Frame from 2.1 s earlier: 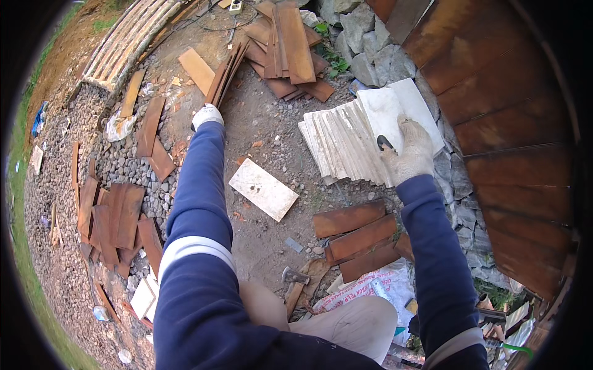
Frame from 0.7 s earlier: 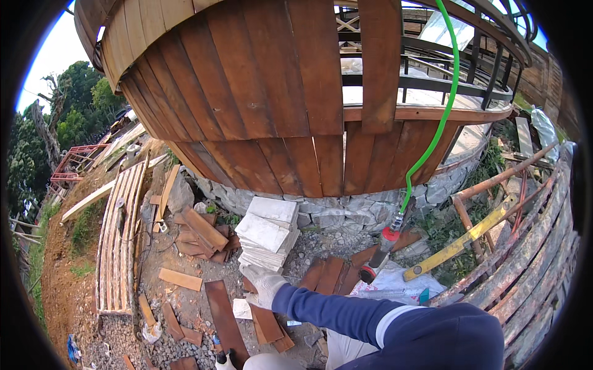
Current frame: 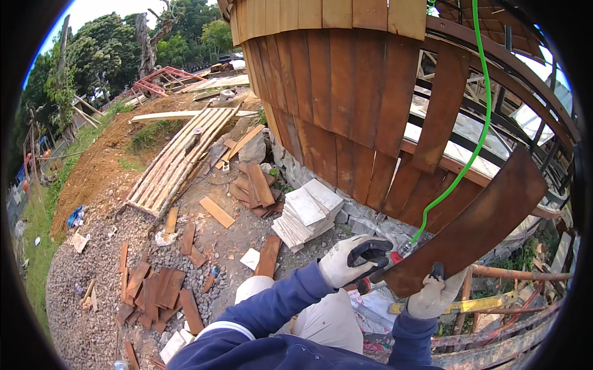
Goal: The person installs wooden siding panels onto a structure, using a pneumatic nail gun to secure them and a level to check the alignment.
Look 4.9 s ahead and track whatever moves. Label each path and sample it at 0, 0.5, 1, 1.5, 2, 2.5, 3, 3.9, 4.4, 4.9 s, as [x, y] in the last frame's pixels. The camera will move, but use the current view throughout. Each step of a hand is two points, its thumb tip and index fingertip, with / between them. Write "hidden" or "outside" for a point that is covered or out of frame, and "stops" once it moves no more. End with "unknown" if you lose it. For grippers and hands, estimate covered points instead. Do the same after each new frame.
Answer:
pneumatic nail gun with green hose: [386, 265] [386, 265] [386, 265] [386, 265] [386, 265] [386, 265] [386, 265] [390, 260] [425, 276] [460, 237]
brown wooden siding plank: [468, 225] [457, 253] [467, 214] [463, 118] [458, 128] [460, 114] [457, 137] [462, 130] [463, 124] [463, 118]
left hand: [372, 264]/[384, 244] [290, 259]/[292, 256] [305, 234]/[305, 225] [454, 119]/[464, 87] [454, 121]/[461, 90] [456, 124]/[464, 90] [457, 121]/[466, 86] [449, 121]/[458, 90] [451, 131]/[461, 90] [448, 136]/[461, 93]
right hand: [436, 277]/[461, 255] [446, 279]/[463, 264] [457, 252]/[475, 228] [458, 150]/[470, 131] [459, 147]/[469, 128] [458, 149]/[467, 128] [475, 193]/[489, 179] [370, 270]/[384, 263] [402, 286]/[414, 278] [442, 249]/[446, 236]

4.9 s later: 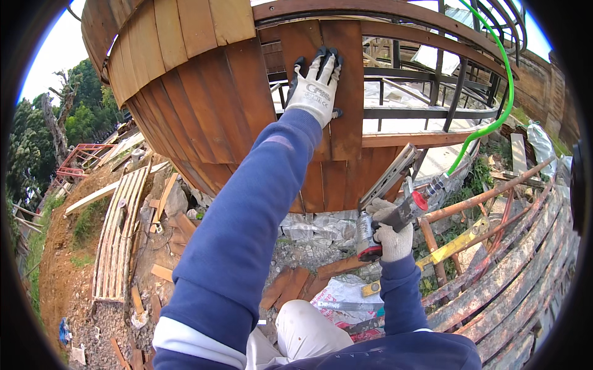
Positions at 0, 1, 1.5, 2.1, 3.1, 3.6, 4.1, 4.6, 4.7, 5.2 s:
pneumatic nail gun with green hose: [389, 211] [374, 182] [380, 176] [388, 166] [385, 165] [385, 163] [377, 165] [373, 165] [372, 165] [390, 191]
brown wooden siding plank: [347, 88] [352, 93] [351, 94] [354, 90] [352, 90] [354, 88] [362, 79] [370, 71] [366, 69] [353, 84]
right hand: [378, 228]/[376, 213] [365, 197]/[365, 181] [376, 192]/[374, 172] [386, 172]/[380, 153] [387, 171]/[381, 154] [387, 169]/[378, 157] [377, 175]/[368, 153] [376, 169]/[369, 150] [377, 169]/[371, 150] [399, 201]/[389, 183]

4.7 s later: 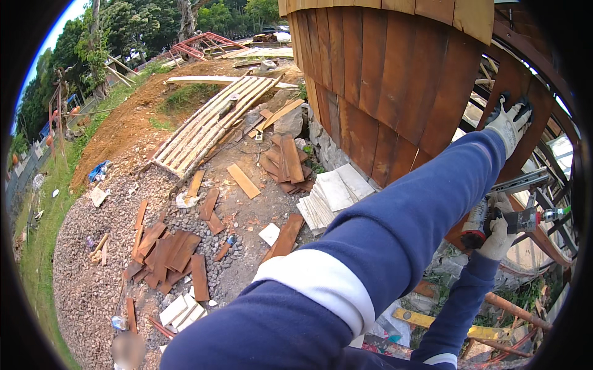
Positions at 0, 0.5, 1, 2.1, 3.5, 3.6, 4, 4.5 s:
pneumatic nail gun with green hose: [500, 216] [506, 249] hidden [566, 141] [406, 281] [401, 279] [393, 270] [394, 268]
brown wooden siding plank: [528, 131] [519, 138] [507, 152] stops
left hand: [517, 135]/[529, 121] [489, 189]/[500, 144] [331, 281]/[330, 272] [329, 280]/[328, 276] [328, 293]/[326, 282] [326, 288]/[325, 276] [253, 241]/[251, 241] [286, 272]/[274, 250]
right hand: [498, 222]/[502, 203] [499, 261]/[501, 241] unknown

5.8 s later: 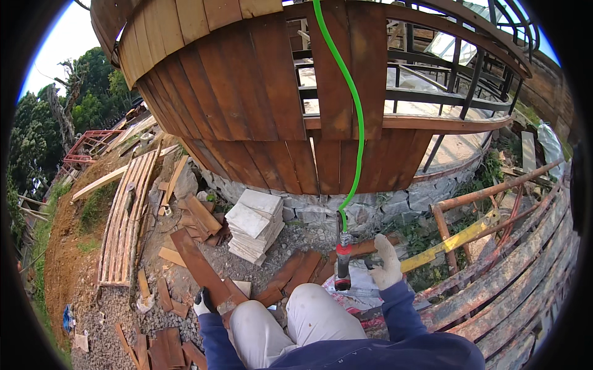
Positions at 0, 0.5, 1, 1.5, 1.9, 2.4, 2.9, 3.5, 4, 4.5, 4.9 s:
pneumatic nail gun with green hose: [344, 259] [344, 259] [344, 259] [344, 259] [344, 259] [344, 259] [344, 259] [335, 247] [434, 184] [448, 141] [447, 137]
brown wooden siding plank: [199, 268] [419, 132] [433, 102] [406, 72] [404, 84] [403, 68] [406, 106] [410, 103] [412, 81] [409, 76] [411, 74]
left hand: [206, 287]/[209, 286] [338, 243]/[342, 224] [335, 95]/[342, 71] [396, 79]/[406, 53] [396, 76]/[405, 43] [396, 78]/[405, 44] [401, 77]/[408, 39] [395, 77]/[407, 41] [398, 79]/[404, 45] stops
right hand: [369, 266]/[385, 237] [396, 225]/[412, 174] [439, 141]/[446, 114] [413, 112]/[418, 90] [411, 107]/[417, 88] [407, 109]/[417, 90] [410, 189]/[432, 162] [326, 261]/[334, 249] [423, 193]/[419, 182] [451, 141]/[443, 135] [446, 140]/[440, 132]

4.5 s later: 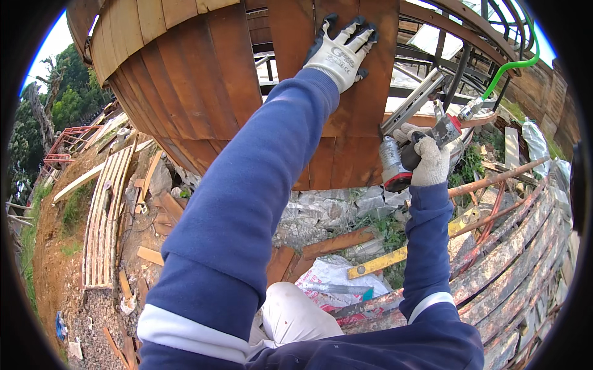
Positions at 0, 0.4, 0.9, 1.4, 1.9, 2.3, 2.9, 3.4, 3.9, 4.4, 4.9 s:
pneumatic nail gun with green hose: [417, 139] [416, 136] [401, 136] [408, 146] [405, 161] [466, 77] outside outside [446, 55] [372, 231] [318, 248]
brown wooden siding plank: [374, 69] [377, 67] [375, 68] [380, 63] [376, 66] [390, 69] [382, 62] [394, 67] [386, 71] stops
left hand: [362, 69]/[369, 39] [363, 69]/[370, 39] [358, 65]/[369, 39] [350, 57]/[367, 45] [349, 58]/[364, 45] [358, 64]/[369, 50] [340, 45]/[354, 29] [357, 56]/[369, 43] [343, 150]/[347, 122] [270, 296]/[271, 289] [270, 309]/[269, 303]
right hand: [421, 139]/[412, 132] [415, 138]/[408, 129] [399, 138]/[394, 129] [411, 161]/[405, 138] [411, 172]/[406, 160] [463, 92]/[454, 72] [405, 6]/outside outside [439, 77]/[434, 52] [367, 241]/[368, 226] [319, 250]/[321, 243]

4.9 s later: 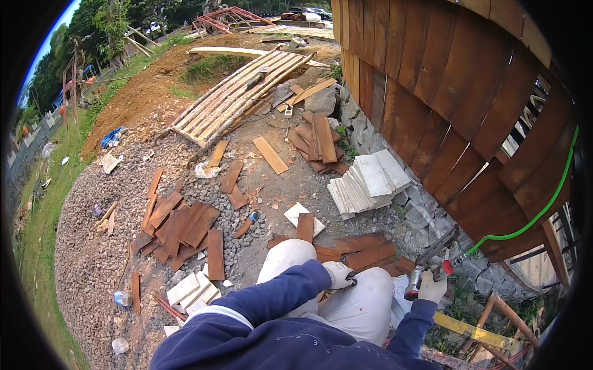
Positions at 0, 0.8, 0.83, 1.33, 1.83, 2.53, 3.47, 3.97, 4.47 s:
pneumatic nail gun with green hose: [430, 270] [448, 253] stops
thick bundle of brown planks: [322, 139] [322, 139] [322, 139] [322, 139] [324, 140] [330, 137] [327, 144] [308, 218] [316, 223]
left hand: [353, 284]/[353, 277] [354, 296]/[356, 283] [354, 296]/[357, 282] [311, 183]/[308, 187] [330, 153]/[309, 151] [336, 154]/[316, 146] [329, 157]/[324, 157] [293, 254]/[283, 234] [314, 263]/[317, 242]
right hand: [428, 272]/[434, 268] [389, 248]/[407, 225] [383, 244]/[399, 220] [367, 180]/[379, 160] [367, 186]/[379, 164] [366, 186]/[380, 163] [365, 186]/[380, 165] [358, 185]/[378, 168] [343, 259]/[359, 243]

